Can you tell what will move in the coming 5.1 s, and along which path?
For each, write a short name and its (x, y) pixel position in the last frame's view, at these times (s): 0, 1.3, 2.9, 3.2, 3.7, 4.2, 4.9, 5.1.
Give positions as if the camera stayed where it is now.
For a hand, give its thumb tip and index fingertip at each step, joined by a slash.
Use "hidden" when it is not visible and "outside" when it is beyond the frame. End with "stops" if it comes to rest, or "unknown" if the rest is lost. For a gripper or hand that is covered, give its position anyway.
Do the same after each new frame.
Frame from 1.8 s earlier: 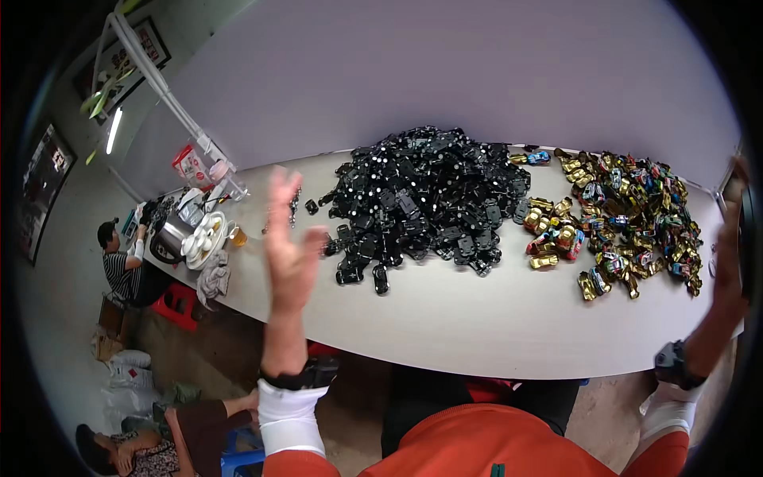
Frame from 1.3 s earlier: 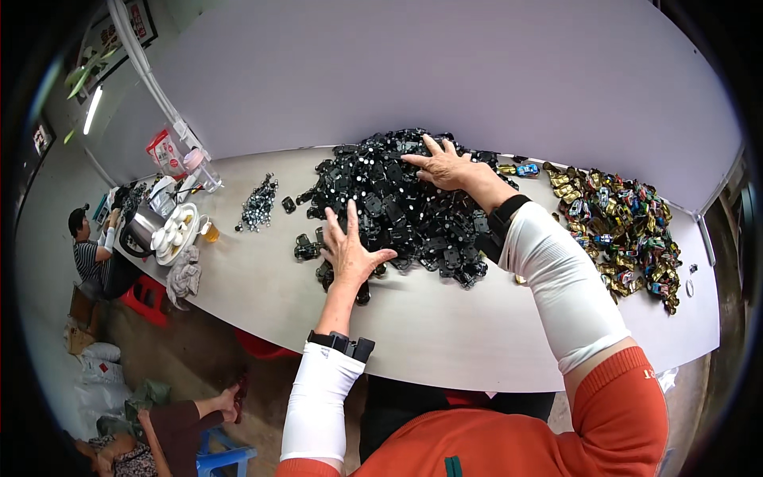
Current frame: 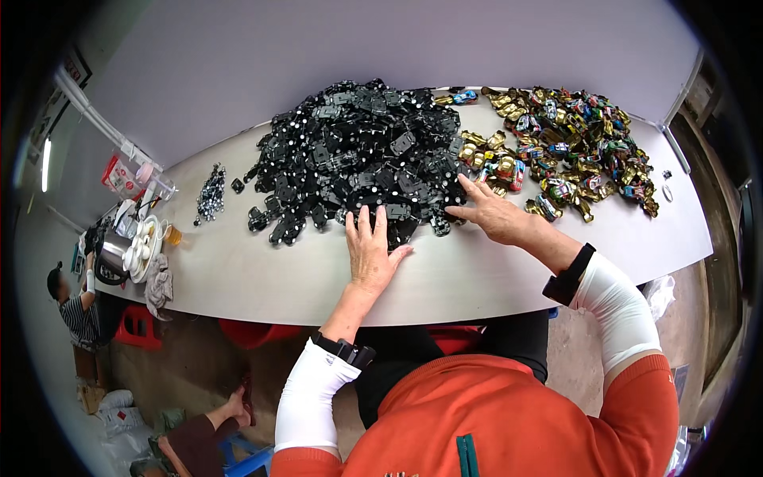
black toy car chassis: hidden (450, 239) (449, 269) (450, 271) (442, 268) (452, 272) (456, 280) (461, 286)
red and gold toy car shell: (535, 210) (535, 210) (535, 251) (532, 260) (499, 268) (482, 278) (470, 292) (475, 297)
left hand: (409, 250)/(380, 208) (441, 230)/(454, 225) (437, 260)/(456, 255) (436, 265)/(451, 253) (431, 269)/(441, 253) (446, 275)/(450, 254) (460, 295)/(459, 271) (464, 296)/(465, 276)
right hand: (486, 216)/(452, 209) (469, 250)/(466, 259) (539, 232)/(542, 232) (534, 245)/(554, 240) (501, 263)/(497, 246) (476, 276)/(479, 259) (466, 297)/(467, 283) (471, 297)/(473, 286)

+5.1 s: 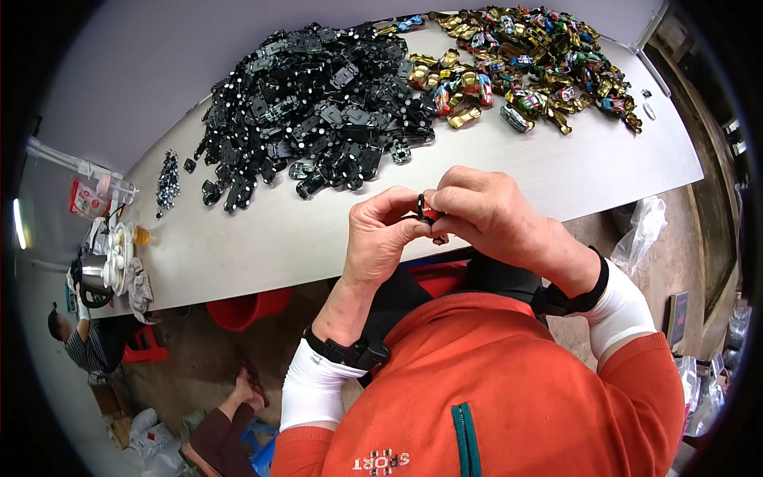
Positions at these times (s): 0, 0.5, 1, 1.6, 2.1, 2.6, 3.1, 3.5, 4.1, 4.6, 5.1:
black toy car chassis: (422, 210) (401, 198) (405, 200) (385, 189) (384, 192) (390, 189) (392, 186) (388, 182) (401, 201) (406, 214) (405, 205)
red and gold toy car shell: (433, 216) (399, 196) (405, 195) (407, 193) (407, 196) hidden hidden hidden hidden hidden hidden
small black-handled screwdriver: hidden hidden hidden (424, 144) (452, 163) (421, 195) (421, 194) (417, 189) (438, 192) (430, 211) (427, 199)
left hand: (428, 221)/(426, 198) (419, 211)/(403, 186) (401, 196)/(398, 184) (387, 186)/(381, 179) (387, 189)/(382, 183) (391, 184)/(389, 179) (394, 180)/(389, 175) (393, 177)/(384, 167) (405, 207)/(410, 196) (411, 218)/(418, 207) (412, 206)/(415, 197)
right hand: (437, 221)/(436, 207) (423, 223)/(406, 186) (424, 190)/(425, 181) (453, 163)/(438, 135) (458, 168)/(465, 157) (425, 196)/(418, 199) (423, 194)/(420, 198) (422, 192)/(417, 197) (439, 189)/(426, 188) (431, 211)/(428, 213) (428, 200)/(425, 207)

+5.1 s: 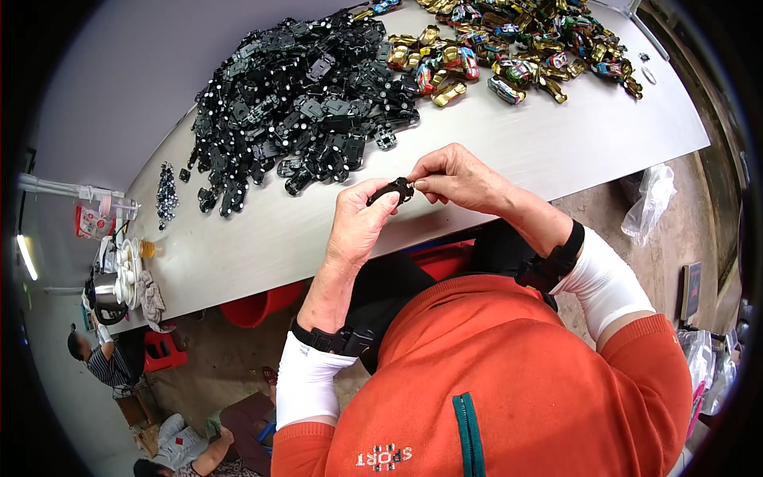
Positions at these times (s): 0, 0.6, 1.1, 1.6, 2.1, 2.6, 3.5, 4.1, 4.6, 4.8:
black toy car chassis: (392, 193) (435, 272) hidden hidden hidden hidden hidden hidden hidden hidden
black toy car chassis: hidden hidden hidden (403, 157) (414, 157) (403, 159) (404, 171) (394, 176) (393, 175) (389, 169)
silver patterned toy car shell: (505, 89) (505, 89) (505, 89) (505, 89) (505, 89) (505, 89) (484, 98) (470, 132) (457, 115) (428, 142)
black toy car chassis: hidden hidden hidden (406, 167) hidden hidden (431, 165) (431, 165) (431, 165) hidden
small black-handled screwdriver: (415, 185) (491, 156) (478, 159) (465, 163) (452, 167) hidden hidden hidden hidden hidden
left hand: (399, 194)/(403, 183) (434, 272)/(437, 271) (416, 272)/(418, 263) (367, 218)/(372, 214) (403, 171)/(402, 161) (392, 155)/(402, 139) (395, 169)/(404, 153) (379, 177)/(396, 153) (385, 183)/(386, 155) (379, 178)/(375, 151)
right hand: (416, 186)/(413, 193) (478, 139)/(472, 142) (396, 146)/(397, 144) (424, 156)/(425, 153) (436, 144)/(438, 148) (436, 178)/(433, 176) (493, 110)/(496, 111) (490, 140)/(498, 132) (463, 131)/(475, 124) (434, 157)/(429, 135)

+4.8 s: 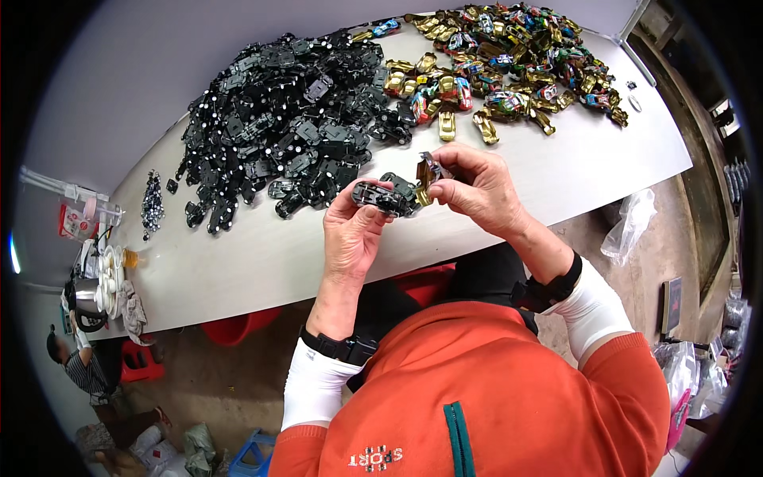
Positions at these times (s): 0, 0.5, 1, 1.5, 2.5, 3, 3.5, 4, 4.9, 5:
black toy car chassis: (384, 198) (387, 197) (388, 200) (396, 214) (369, 209) (372, 206) (368, 200) (377, 200) (387, 228) (387, 228)
silver patterned toy car shell: (427, 176) (415, 189) (400, 206) (404, 223) hidden hidden hidden hidden hidden hidden
small black-handled screwdriver: hidden hidden hidden hidden (397, 213) (401, 209) (399, 203) (420, 221) (410, 223) (409, 223)
left hand: (374, 206)/(371, 179) (386, 207)/(376, 178) (398, 221)/(386, 186) (405, 222)/(396, 188) (358, 199)/(363, 198) (370, 196)/(367, 195) (364, 189)/(363, 191) (380, 192)/(375, 187) (388, 223)/(395, 218) (389, 223)/(395, 216)
right hand: (430, 190)/(425, 167) (418, 200)/(420, 180) (403, 222)/(399, 180) (412, 231)/(387, 194) (401, 213)/(393, 212) (400, 206)/(397, 209) (402, 203)/(393, 206) (403, 207)/(390, 208) (413, 222)/(408, 224) (410, 223)/(408, 226)

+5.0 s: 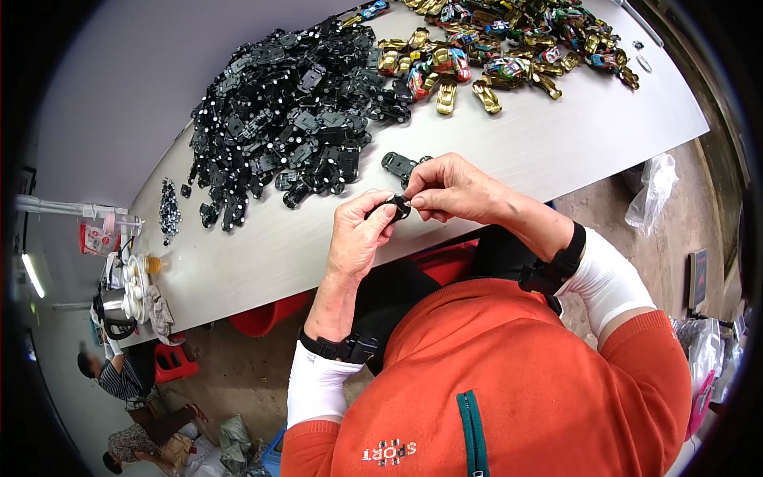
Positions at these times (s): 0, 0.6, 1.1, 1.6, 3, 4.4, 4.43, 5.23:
black toy car chassis: (392, 209) (395, 208) (405, 227) (446, 284) hidden hidden hidden hidden
blue and gold toy car shell: (486, 97) (486, 97) (486, 97) (486, 97) (485, 95) (476, 130) stops
small black-handled screwdriver: (412, 203) (413, 199) (469, 175) hidden hidden hidden hidden hidden
left hand: (393, 204)/(399, 197) (397, 205)/(404, 201) (399, 220)/(410, 219) (445, 281)/(453, 278) (391, 166)/(390, 145) (389, 183)/(390, 156) stops
right hand: (414, 202)/(413, 205) (412, 198)/(410, 203) (458, 148)/(449, 154) (463, 152)/(460, 155) (487, 115)/(500, 114) (482, 138)/(491, 123) (482, 139)/(491, 125) (469, 140)/(492, 134)

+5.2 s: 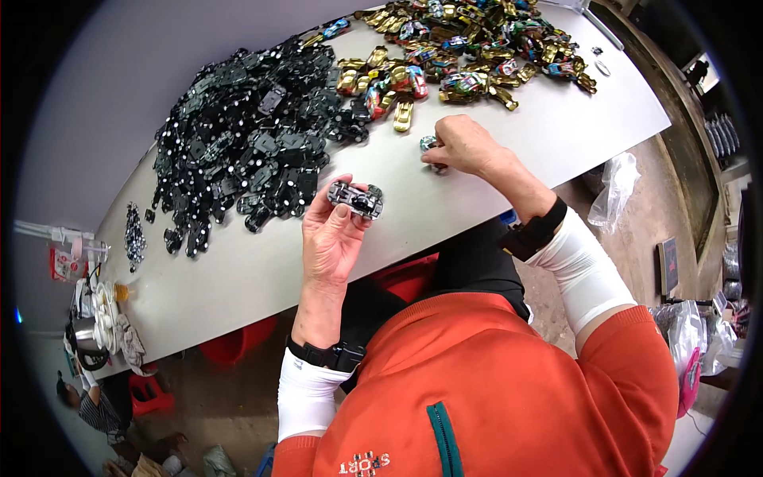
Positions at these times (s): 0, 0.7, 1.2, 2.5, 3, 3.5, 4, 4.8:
black toy car chassis: (354, 199) (354, 204) (357, 201) (372, 200) (338, 195) (349, 204) (347, 195) (346, 195)
blue and gold toy car shell: (432, 149) (379, 193) (366, 209) (375, 209) hidden hidden hidden hidden
left hand: (345, 206)/(344, 178) (346, 210)/(341, 181) (362, 218)/(348, 186) (389, 207)/(366, 175) (326, 193)/(328, 190) (344, 199)/(339, 195) (345, 185)/(336, 185) (345, 188)/(336, 187)
right hand: (426, 157)/(449, 149) (388, 202)/(387, 182) (376, 212)/(369, 186) (391, 211)/(362, 182) (389, 198)/(378, 202) (383, 206)/(378, 209) (383, 203)/(381, 209) (378, 194)/(376, 201)

